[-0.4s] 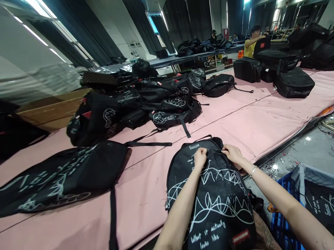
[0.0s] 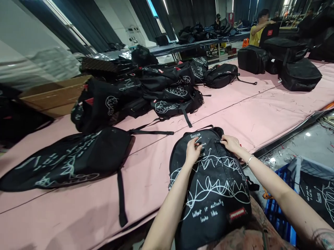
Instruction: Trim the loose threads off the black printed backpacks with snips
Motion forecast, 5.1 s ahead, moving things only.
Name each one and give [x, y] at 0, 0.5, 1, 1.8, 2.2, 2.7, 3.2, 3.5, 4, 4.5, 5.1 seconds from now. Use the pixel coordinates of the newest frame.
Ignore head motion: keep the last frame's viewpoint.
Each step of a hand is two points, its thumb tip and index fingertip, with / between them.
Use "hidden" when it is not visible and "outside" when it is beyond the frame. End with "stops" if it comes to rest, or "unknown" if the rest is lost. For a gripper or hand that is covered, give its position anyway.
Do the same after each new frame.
thread snips with red tie: [222, 142] [260, 190] [268, 189] [270, 198] [271, 198] [270, 196] [259, 210] [256, 210] [268, 188] [262, 182] [250, 191]
left hand: [200, 146]/[199, 140] [222, 237]/[222, 201] [246, 208]/[241, 187] [258, 184]/[257, 184] [258, 186]/[258, 183] [251, 176]/[251, 179] [241, 201]/[245, 199] [242, 203]/[246, 204] [249, 234]/[256, 221] [231, 224]/[232, 207] [232, 224]/[233, 208]
right hand: [222, 142]/[222, 142] [263, 192]/[260, 192] [267, 187]/[264, 184] [265, 198]/[267, 198] [264, 197]/[267, 199] [264, 195]/[265, 196] [262, 218]/[261, 213] [254, 213]/[254, 207] [270, 193]/[268, 187] [262, 184]/[260, 181] [254, 192]/[251, 190]

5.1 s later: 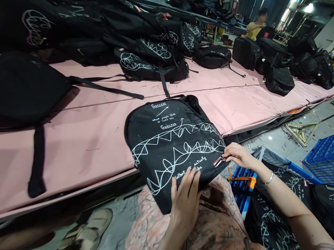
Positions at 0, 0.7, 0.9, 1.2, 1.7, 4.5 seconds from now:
black backpack with white print: [174, 147] [172, 150] [171, 150] [171, 149] [171, 150] [179, 123]
thread snips with red tie: [222, 159] [232, 149] [233, 148] [232, 149] [232, 149] [189, 170]
right hand: [226, 160]/[223, 158] [234, 150]/[233, 148] [233, 151]/[232, 149] [231, 151]/[231, 150] [231, 152]/[231, 151] [192, 163]/[178, 162]

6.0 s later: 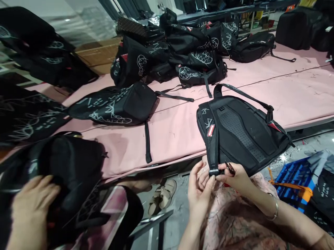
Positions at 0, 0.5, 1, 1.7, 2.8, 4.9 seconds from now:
thread snips with red tie: [230, 168] [225, 172] [223, 161] [222, 163] [217, 136] [229, 149]
left hand: [212, 177]/[205, 163] [209, 167]/[211, 169] [209, 166]/[211, 170] [209, 165]/[210, 170] [203, 165]/[204, 161] unknown
right hand: [216, 177]/[214, 171] [219, 175]/[216, 167] [228, 163]/[228, 158] [225, 165]/[227, 164] [217, 143]/[216, 139] [227, 155]/[227, 147]

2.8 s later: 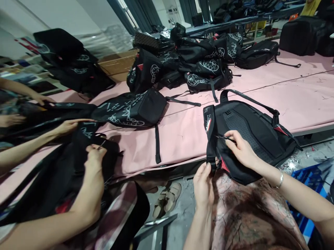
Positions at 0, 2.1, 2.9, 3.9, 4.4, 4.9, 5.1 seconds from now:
thread snips with red tie: [224, 138] [236, 150] [227, 183] [229, 175] [228, 179] [228, 174] [233, 169]
right hand: [225, 144]/[224, 140] [234, 156]/[234, 149] [231, 184]/[225, 182] [238, 177]/[230, 173] [236, 178]/[228, 176] [235, 174]/[230, 176] [233, 174]/[228, 167]

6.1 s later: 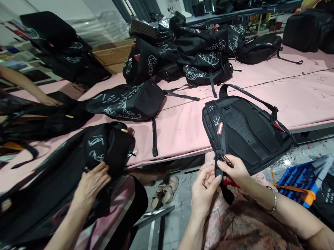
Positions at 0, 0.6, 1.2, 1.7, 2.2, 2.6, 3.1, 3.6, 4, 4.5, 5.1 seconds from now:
black backpack with white print: [244, 133] [245, 132] [243, 135] [238, 137] [230, 137] [228, 136] [227, 136] [226, 135] [222, 135] [219, 134] [217, 134]
thread snips with red tie: [228, 162] [224, 166] [242, 138] [229, 127] [222, 128] [219, 129] [221, 129] [217, 128] [215, 125] [206, 122] [204, 121]
left hand: [218, 175]/[214, 167] [219, 174]/[215, 172] [209, 141]/[208, 138] [218, 138]/[216, 134] [213, 139]/[214, 134] [212, 138]/[214, 134] [212, 139]/[214, 135] [212, 140]/[214, 137] [203, 145]/[204, 138] [199, 145]/[202, 139] [199, 145]/[201, 138]
right hand: [218, 163]/[222, 169] [226, 169]/[222, 165] [241, 139]/[239, 137] [228, 127]/[230, 129] [221, 130]/[223, 130] [218, 131]/[220, 131] [220, 130]/[222, 130] [215, 131]/[217, 131] [213, 126]/[215, 126] [204, 127]/[207, 126] [203, 127]/[204, 125]

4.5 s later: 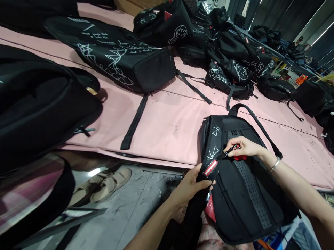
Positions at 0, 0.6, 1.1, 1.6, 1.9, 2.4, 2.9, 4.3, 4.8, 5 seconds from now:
thread snips with red tie: [230, 150] [229, 148] [225, 150] [219, 157] [220, 152] [223, 151] [222, 151] [223, 155] [225, 162] [232, 163]
left hand: [215, 182]/[215, 168] [215, 182]/[215, 167] [216, 183]/[216, 170] [218, 184]/[216, 170] [215, 182]/[215, 168] [213, 180]/[215, 170] [214, 181]/[215, 169] [219, 181]/[217, 170] [225, 184]/[222, 166] [227, 184]/[224, 163]
right hand: [229, 157]/[227, 153] [227, 155]/[226, 152] [223, 159]/[221, 156] [219, 167]/[215, 163] [218, 157]/[215, 153] [226, 153]/[222, 149] [225, 153]/[222, 150] [225, 158]/[221, 156] [227, 164]/[223, 161] [235, 165]/[231, 161]

